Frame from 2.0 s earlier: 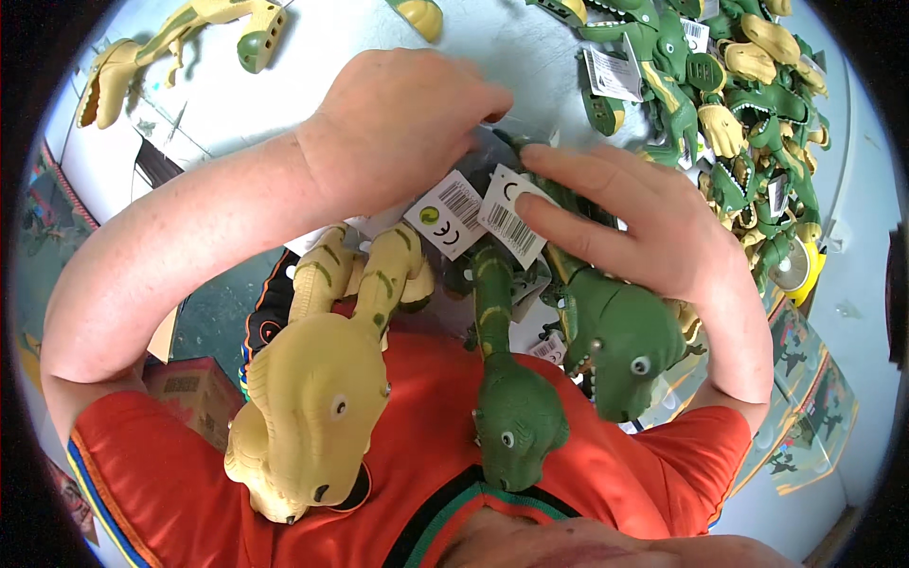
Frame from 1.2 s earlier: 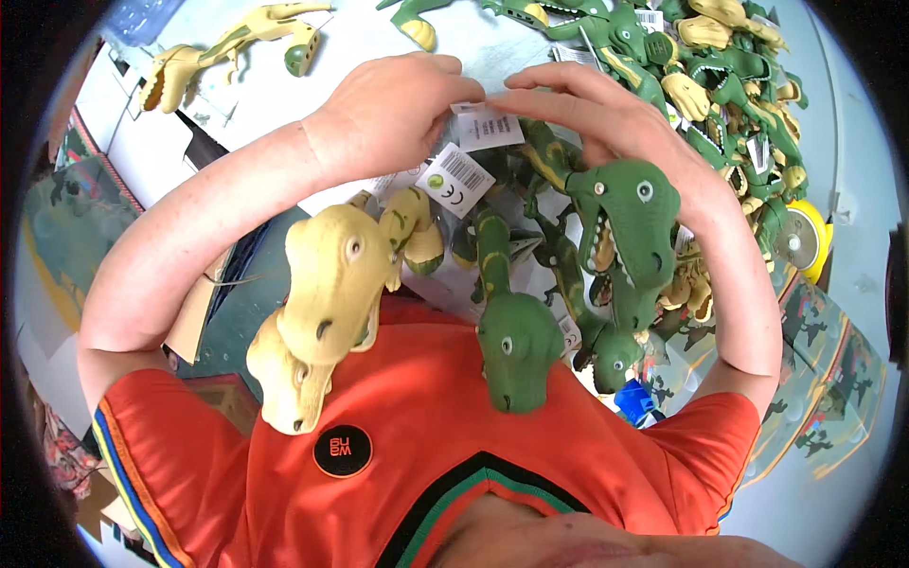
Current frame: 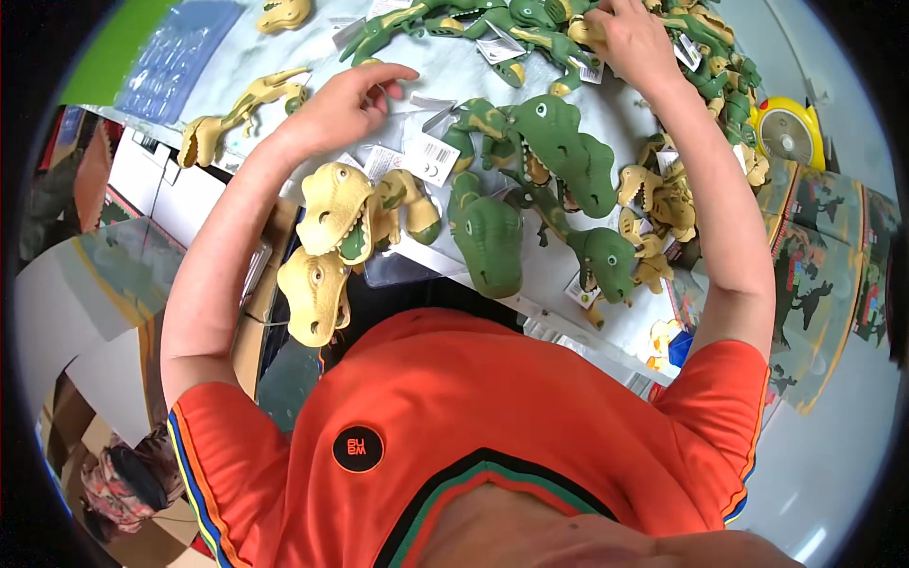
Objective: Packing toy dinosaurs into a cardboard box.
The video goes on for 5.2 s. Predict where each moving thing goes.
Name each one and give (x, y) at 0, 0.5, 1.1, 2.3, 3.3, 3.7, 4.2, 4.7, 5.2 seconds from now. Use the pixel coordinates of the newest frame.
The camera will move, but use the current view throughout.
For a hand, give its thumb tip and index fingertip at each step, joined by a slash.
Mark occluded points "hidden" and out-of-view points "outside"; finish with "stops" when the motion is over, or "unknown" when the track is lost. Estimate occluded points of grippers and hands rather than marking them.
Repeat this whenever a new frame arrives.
yellow toy dinosaur: (241, 108) (241, 108) (226, 124) (422, 95) (454, 144) (435, 160) (452, 159) (457, 156) (462, 141)
yellow toy dinosaur: (362, 209) (362, 209) (362, 209) (362, 209) (362, 209) (362, 209) (358, 222) (381, 238) (377, 245)
left hand: (369, 115)/(414, 79) (271, 189)/(277, 162) (284, 208)/(287, 190) (379, 153)/(395, 147) (351, 185)/(377, 166) (357, 205)/(384, 179) (341, 213)/(380, 183) (357, 251)/(398, 207) (371, 254)/(400, 192)
right hand: (598, 34)/(605, 30) (454, 66)/(426, 50) (256, 97)/(260, 89) (428, 86)/(388, 75) (449, 114)/(403, 123) (415, 134)/(420, 121) (435, 135)/(418, 125) (454, 129)/(418, 124) (462, 127)/(417, 127)

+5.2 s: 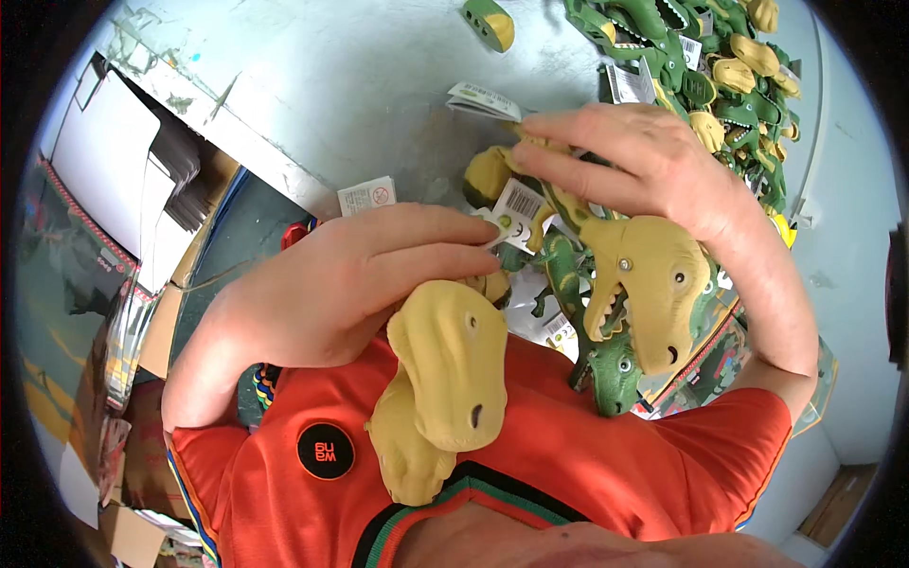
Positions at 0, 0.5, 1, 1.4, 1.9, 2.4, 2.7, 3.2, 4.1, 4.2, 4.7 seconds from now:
yellow toy dinosaur: (596, 239) (598, 249) (591, 246) (609, 254) (596, 244) (600, 254) (594, 253) (586, 253) (629, 265) (629, 262) (647, 276)
yellow toy dinosaur: (454, 341) (493, 367) (482, 350) (476, 349) (471, 340) (473, 331) stops
left hand: (408, 313)/(491, 263) (435, 340)/(481, 290) (464, 323)/(510, 264) (471, 345)/(506, 278) (459, 282)/(506, 261) (432, 275)/(468, 228) (425, 273)/(450, 238) (426, 263)/(465, 221) (468, 136)/(520, 105) (461, 139)/(509, 109) (495, 132)/(565, 99)
right hand: (577, 187)/(529, 160) (581, 191)/(528, 162) (576, 187)/(526, 159) (571, 187)/(558, 169) (559, 183)/(511, 163) (562, 192)/(529, 159) (545, 197)/(536, 158) (552, 203)/(524, 178) (609, 182)/(542, 180) (614, 180)/(549, 173) (736, 159)/(733, 114)

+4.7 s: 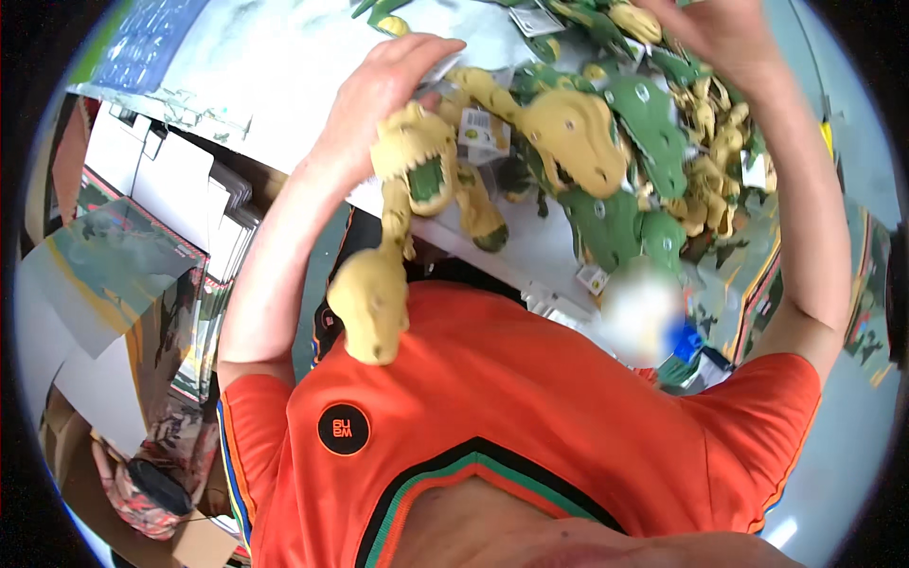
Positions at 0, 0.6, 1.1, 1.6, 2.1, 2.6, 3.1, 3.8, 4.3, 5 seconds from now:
yellow toy dinosaur: (433, 170) (466, 139) (431, 130) (508, 147) (532, 179) (540, 236) (404, 257) (517, 293) (518, 289) (467, 247)
yellow toy dinosaur: (375, 277) (375, 277) (375, 277) (375, 277) (375, 277) (375, 277) (375, 277) (383, 230) (420, 232) (412, 231)
left hand: (431, 93)/(463, 46) (467, 79)/(478, 46) (496, 70)/(495, 34) (467, 46)/(474, 23) (446, 26)/(459, 13) outside (389, 4)/outside (405, 166)/(421, 142) (414, 166)/(430, 148) (421, 164)/(430, 150)
right hand: (649, 19)/outside (472, 224)/(501, 186) (457, 176)/(492, 143) (447, 165)/(469, 145) (474, 165)/(512, 136) (469, 209)/(510, 178) (423, 220)/(403, 181) (487, 236)/(514, 211) (508, 250)/(543, 225) (477, 205)/(476, 182)

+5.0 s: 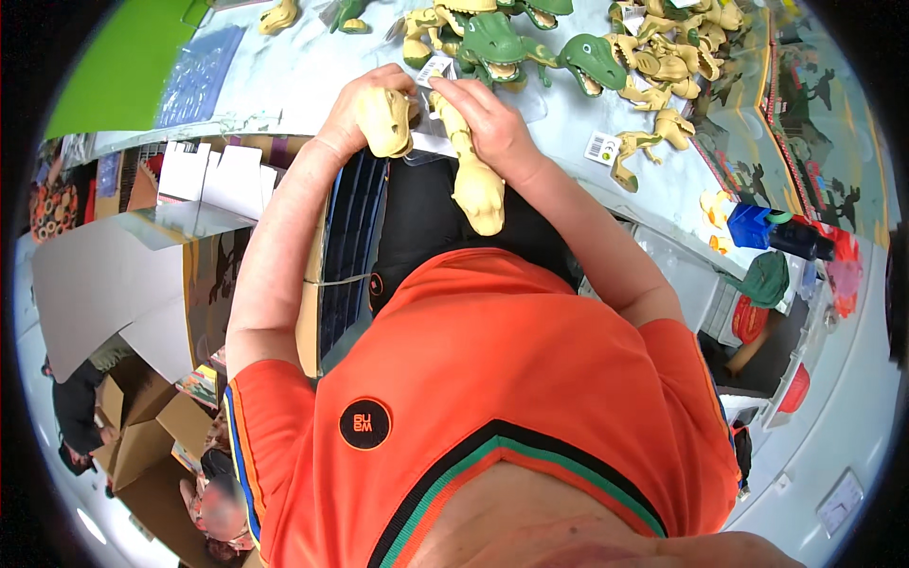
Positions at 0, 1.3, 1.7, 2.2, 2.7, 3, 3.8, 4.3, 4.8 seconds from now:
yellow toy dinosaur: (469, 159) (474, 148) (475, 145) (436, 173) (448, 159) (473, 138) (466, 92) (455, 111) (460, 76)
yellow toy dinosaur: (386, 119) (401, 112) (398, 112) (401, 112) (389, 113) (397, 123) (399, 77) stops
left hand: (408, 105)/(411, 93) (412, 109)/(428, 67) (418, 111)/(435, 78) (419, 113)/(436, 74) (416, 115)/(438, 75) (413, 119)/(424, 87) (413, 88)/(408, 65) (414, 95)/(404, 64) (445, 110)/(432, 78)
right hand: (455, 113)/(435, 86) (467, 117)/(437, 77) (463, 120)/(437, 73) (444, 127)/(433, 90) (439, 122)/(435, 88) (447, 102)/(455, 70) (448, 104)/(458, 57) (439, 106)/(445, 77) (432, 88)/(449, 54)

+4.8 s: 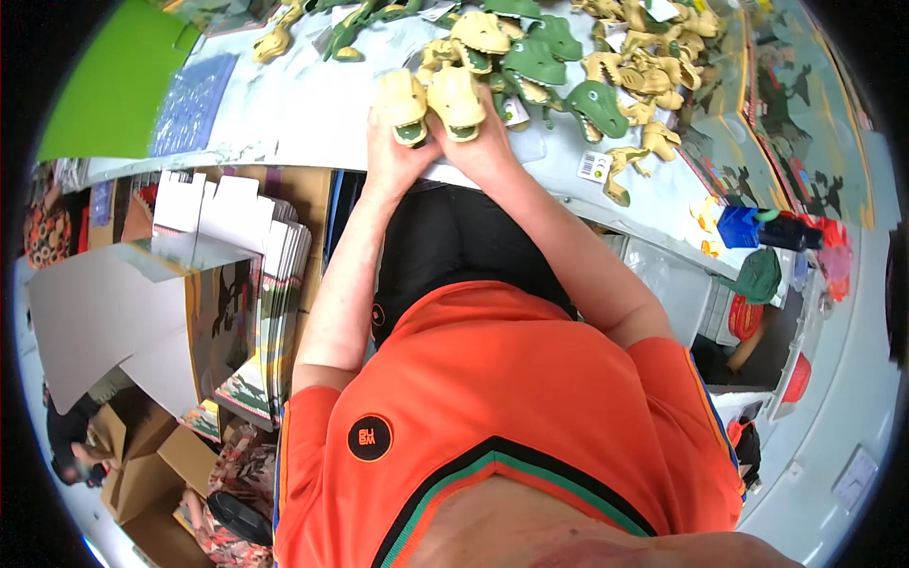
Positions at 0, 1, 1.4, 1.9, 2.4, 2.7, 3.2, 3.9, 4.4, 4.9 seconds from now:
green toy dinosaur: (551, 40) (551, 40) (527, 37) (513, 35) (381, 3) hidden hidden hidden hidden hidden
yellow toy dinosaur: (469, 40) (469, 40) (443, 50) (429, 56) (266, 101) hidden hidden hidden (81, 356) (93, 337)
yellow toy dinosaur: (454, 102) (447, 105) (472, 125) (457, 132) (381, 133) (120, 254) (86, 302) (106, 327) (106, 312) (127, 301)
yellow toy dinosaur: (402, 105) (396, 111) (402, 125) (365, 147) (273, 185) (120, 363) (88, 369) (102, 379) (91, 367) (99, 362)
clear plastic tray with toy dinosaurs: (480, 114) (479, 98) (481, 106) (465, 116) (376, 158) (155, 285) (108, 308) (125, 331) (119, 324) (132, 311)
left hand: (441, 137)/(427, 105) (419, 117)/(408, 101) (424, 121)/(397, 92) (407, 134)/(385, 116) (324, 208)/(261, 197) (151, 341)/(119, 339) (85, 370)/(86, 351) (107, 365)/(95, 363) (114, 343)/(99, 345) (120, 340)/(108, 343)
right hand: (429, 116)/(444, 81) (538, 65)/(516, 41) (508, 72)/(505, 56) (505, 74)/(491, 60) (421, 57)/(386, 46) (147, 167)/(141, 152) (82, 232)/(62, 229) (59, 259)/(66, 286) (80, 251)/(81, 271) (86, 252)/(78, 251)

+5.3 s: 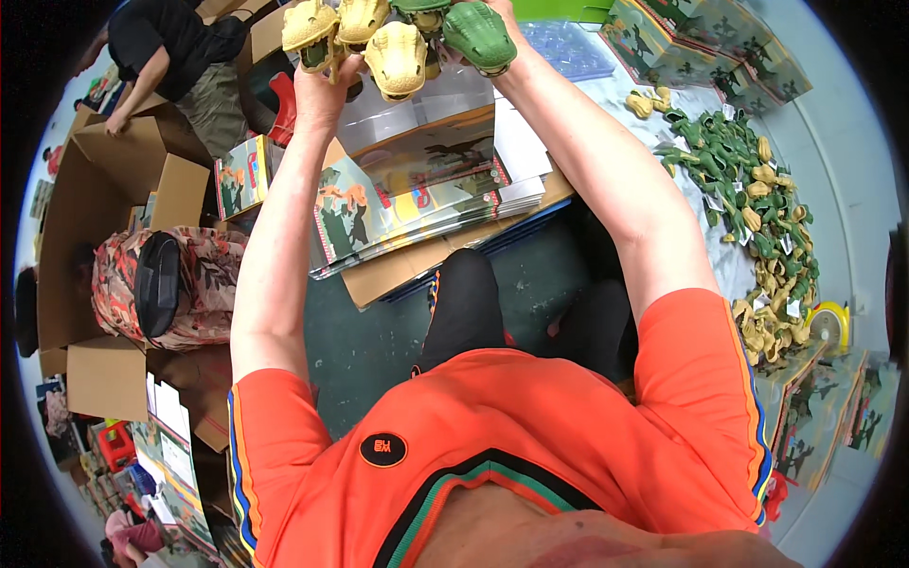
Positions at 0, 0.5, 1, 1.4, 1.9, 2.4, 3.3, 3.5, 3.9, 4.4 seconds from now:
green toy dinosaur: hidden hidden hidden (454, 16) (465, 38) (465, 44) (439, 59) (435, 56) (442, 3) (442, 3)
yellow toy dinosaur: (361, 20) (331, 22) (422, 23) (416, 30) (439, 50) (451, 59) (426, 87) (426, 88) (430, 27) (430, 27)
yellow toy dinosaur: (398, 57) (364, 58) (384, 30) (377, 34) (405, 43) (420, 53) (391, 86) (391, 89) (410, 36) (410, 36)
yellow toy dinosaur: (313, 34) (284, 39) (377, 90) (364, 102) (400, 104) (416, 109) (370, 172) (378, 185) (424, 152) (436, 150)
clear plastic tray with toy dinosaurs: (409, 64) (393, 65) (438, 64) (410, 83) (426, 89) (437, 96) (421, 137) (420, 142) (431, 101) (431, 101)
printed cardboard display box: (419, 131) (419, 131) (419, 131) (419, 131) (419, 131) (419, 131) (419, 131) (419, 131) (429, 104) (430, 108)
left hand: (362, 51)/(353, 40) (338, 59)/(325, 46) (400, 26)/(397, 9) (368, 66)/(369, 52) (397, 81)/(396, 79) (411, 84)/(407, 83) (390, 140)/(379, 124) (386, 155)/(369, 130) (408, 194)/(403, 159) (438, 211)/(414, 185)
right hand: outside outside (474, 6)/outside (425, 46)/(421, 41) (444, 78)/(447, 77) (443, 80)/(458, 79) (446, 211)/(431, 151) (445, 190)/(410, 166) (506, 156)/(480, 120) (513, 128)/(492, 103)

